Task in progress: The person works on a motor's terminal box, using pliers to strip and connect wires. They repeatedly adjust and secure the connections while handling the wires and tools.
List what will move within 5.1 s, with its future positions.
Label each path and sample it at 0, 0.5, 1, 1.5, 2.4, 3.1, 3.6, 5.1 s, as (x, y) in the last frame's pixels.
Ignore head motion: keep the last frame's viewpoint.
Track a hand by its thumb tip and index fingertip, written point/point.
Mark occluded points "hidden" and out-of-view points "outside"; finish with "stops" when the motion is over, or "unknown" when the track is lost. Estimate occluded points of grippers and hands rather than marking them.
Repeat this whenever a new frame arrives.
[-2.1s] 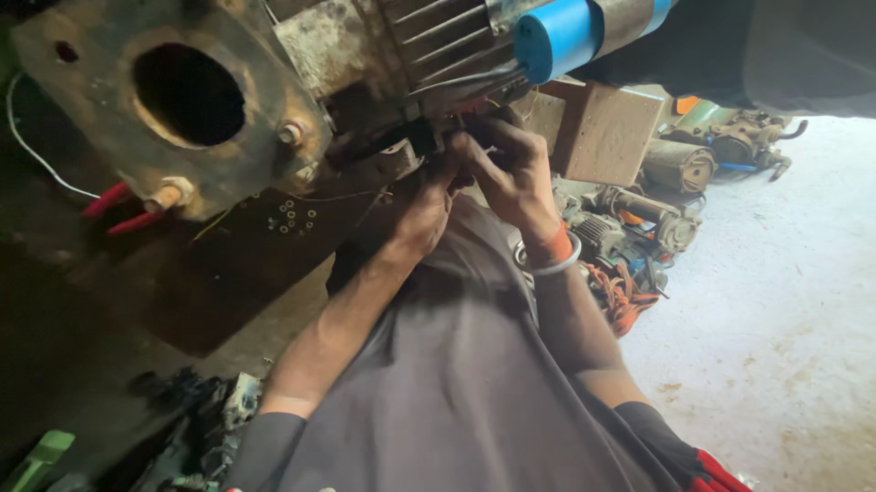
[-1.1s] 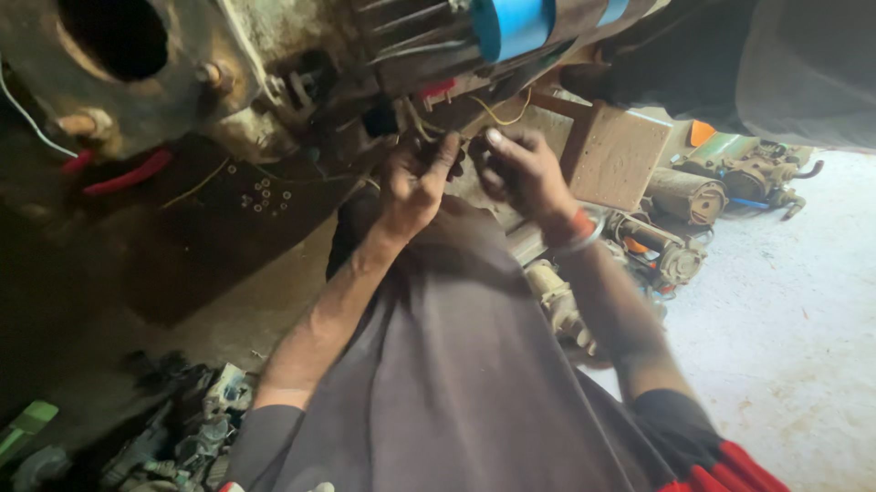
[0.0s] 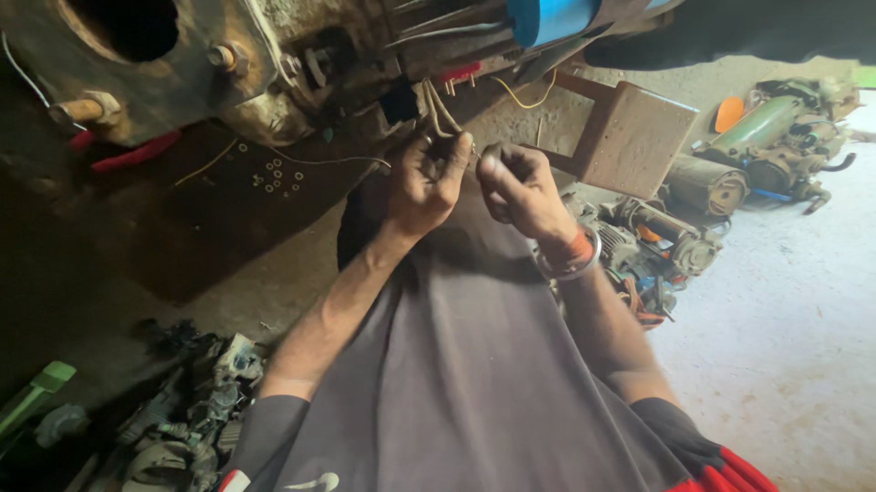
beige motor lead wire: (446, 115) (441, 118) (442, 126) (470, 121) (447, 118) hidden hidden hidden
left hand: (468, 140)/(465, 151) (463, 144)/(456, 158) (456, 149)/(463, 160) (438, 132)/(454, 109) (445, 135)/(450, 118) (446, 118)/(445, 111) (443, 118)/(448, 100) (448, 107)/(443, 104)
right hand: (487, 157)/(490, 176) (498, 154)/(484, 167) (484, 171)/(494, 194) (503, 145)/(502, 136) (485, 126)/(467, 121) (485, 94)/(496, 102) (477, 95)/(479, 103) (458, 125)/(463, 103)

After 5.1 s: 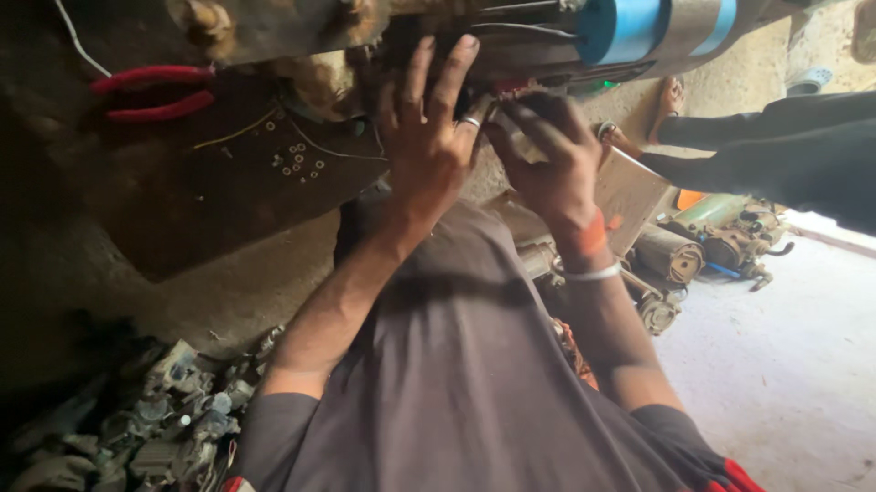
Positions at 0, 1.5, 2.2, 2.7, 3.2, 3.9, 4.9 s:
red-handled pliers: (120, 97) (120, 97) (120, 97) (120, 97) (192, 92) (166, 158) (520, 150)
left hand: (484, 107)/(479, 104) (474, 108)/(464, 105) (476, 109)/(472, 110) (307, 204)/(324, 200) (194, 115)/(194, 82) (203, 170)/(148, 113) (470, 105)/(460, 84)
right hand: (495, 123)/(507, 101) (501, 99)/(506, 78) (507, 86)/(510, 84) (519, 146)/(505, 133) (498, 188)/(490, 178) (460, 222)/(459, 199) (491, 235)/(509, 172)

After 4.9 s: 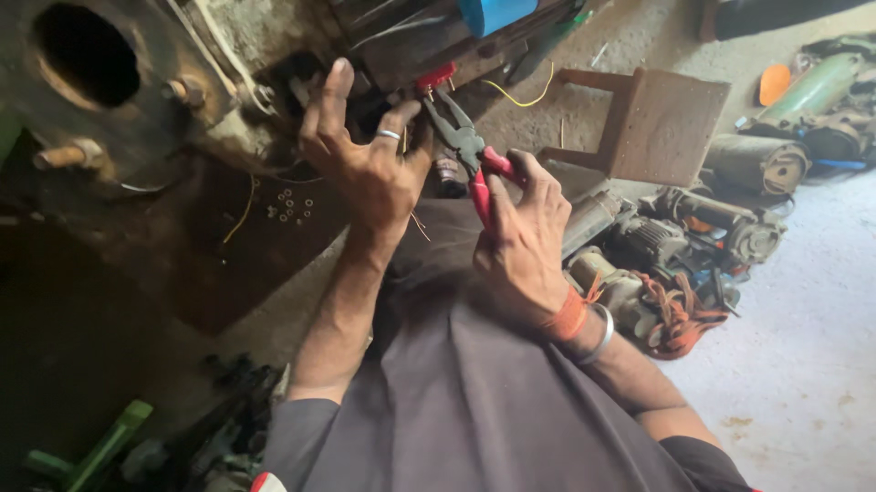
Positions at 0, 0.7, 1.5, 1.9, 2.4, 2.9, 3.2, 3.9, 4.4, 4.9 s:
red-handled pliers: (479, 157) (468, 149) (467, 169) (472, 157) (470, 160) (472, 164) (472, 163) (480, 161) (487, 165) (368, 268)
left hand: (431, 116)/(411, 104) (428, 104)/(409, 92) (419, 101)/(400, 94) (441, 102)/(404, 95) (430, 110)/(422, 93) (436, 105)/(419, 95) (436, 104)/(419, 97) (440, 106)/(420, 100) (440, 116)/(430, 91) (181, 196)/(163, 195)
right hand: (496, 233)/(490, 169) (478, 206)/(478, 166) (499, 235)/(460, 185) (512, 220)/(474, 186) (486, 219)/(451, 185) (497, 222)/(458, 182) (501, 217)/(458, 176) (516, 226)/(469, 190) (515, 222)/(475, 193) (402, 296)/(375, 271)

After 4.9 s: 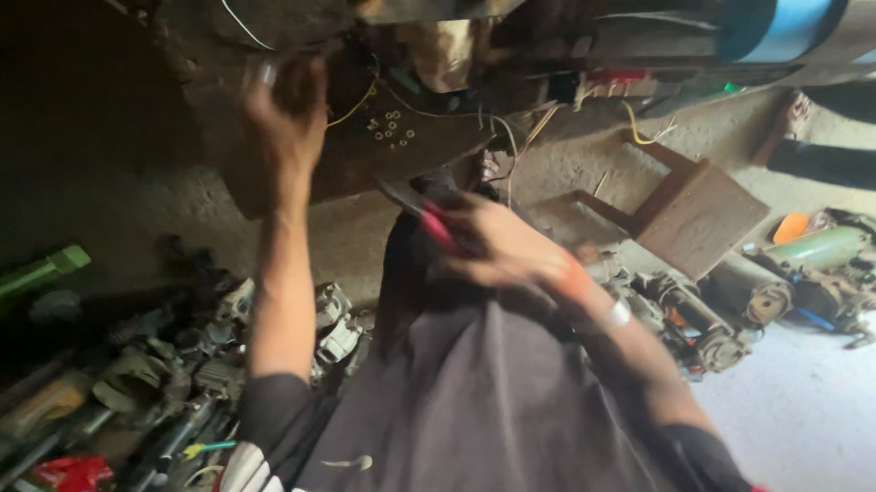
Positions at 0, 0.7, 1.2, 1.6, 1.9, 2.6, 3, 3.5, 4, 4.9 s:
red-handled pliers: (433, 223) (328, 135) (318, 144) stops
short grey wire: (244, 27) outside (380, 221) (560, 158) (534, 200) hidden hidden (575, 153) stops
left hand: (319, 62)/(302, 51) (269, 25)/(249, 12) (497, 294)/(498, 267) (554, 169)/(560, 163) (561, 142)/(570, 130) (559, 143)/(576, 113) (576, 130)/(579, 133) (435, 163)/(432, 161) (385, 167)/(375, 157) (405, 159)/(393, 145)
right hand: (455, 263)/(440, 228) (345, 162)/(322, 133) (505, 279)/(503, 257) (572, 157)/(576, 146) (585, 117)/(587, 111) (592, 107)/(590, 101) (609, 96)/(600, 96) (514, 215)/(511, 201) (438, 170)/(424, 158) (421, 191)/(406, 148)

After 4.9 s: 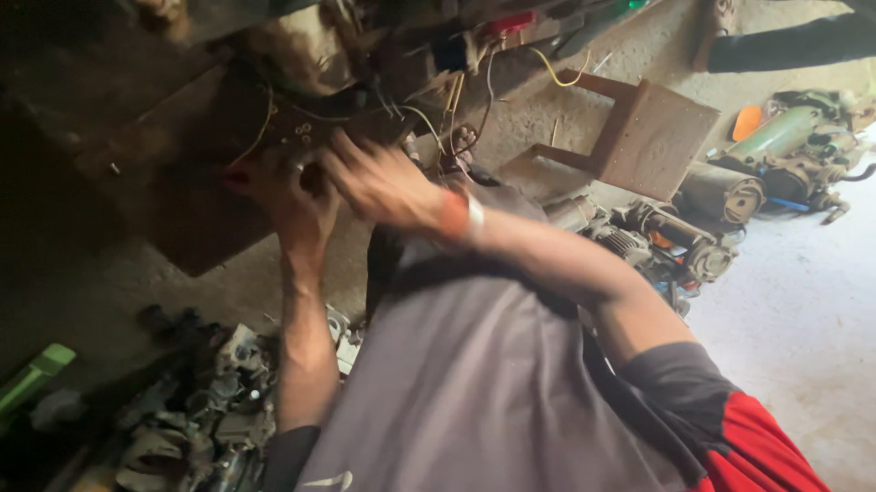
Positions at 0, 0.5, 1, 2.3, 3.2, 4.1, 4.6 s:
left hand: (330, 159)/(312, 148) (416, 164)/(406, 154) (428, 149)/(419, 140) (435, 113)/(449, 116) (352, 125)/(365, 130) (349, 130)/(366, 144) (354, 129)/(368, 134)
right hand: (355, 186)/(324, 147) (502, 54)/(508, 48) (503, 58)/(510, 46) (495, 84)/(505, 69) (467, 32)/(474, 19) (488, 21)/(487, 22) (477, 43)/(486, 25)

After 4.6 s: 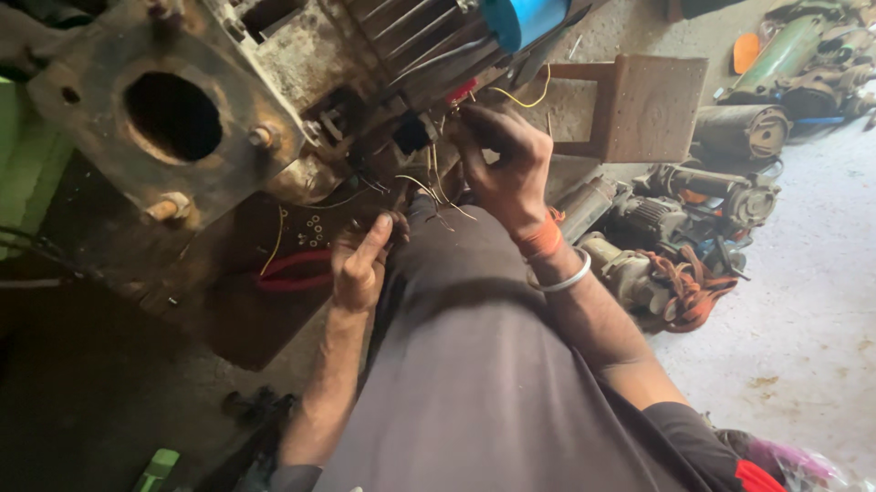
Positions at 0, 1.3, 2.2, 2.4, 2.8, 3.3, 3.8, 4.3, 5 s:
red-handled pliers: (276, 273) (276, 273) (276, 273) (281, 282) (208, 364) (503, 285) (539, 193) (516, 181) (515, 191)
short grey wire: hidden hidden (452, 159) (464, 164) (464, 164) (464, 164) (465, 141) hidden hidden
left hand: (383, 222)/(395, 220) (398, 210)/(409, 218) (267, 251)/(211, 281) (252, 275)/(200, 300) (181, 371)/(131, 381) (493, 258)/(485, 234) (511, 177)/(516, 119) (476, 144)/(499, 126) (506, 123)/(508, 167)
right hand: (460, 126)/(462, 110) (477, 109)/(470, 113) (470, 138)/(466, 132) (497, 157)/(486, 154) (466, 297)/(442, 293) (514, 325)/(496, 280) (547, 246)/(544, 198) (525, 244)/(528, 198) (531, 257)/(569, 216)

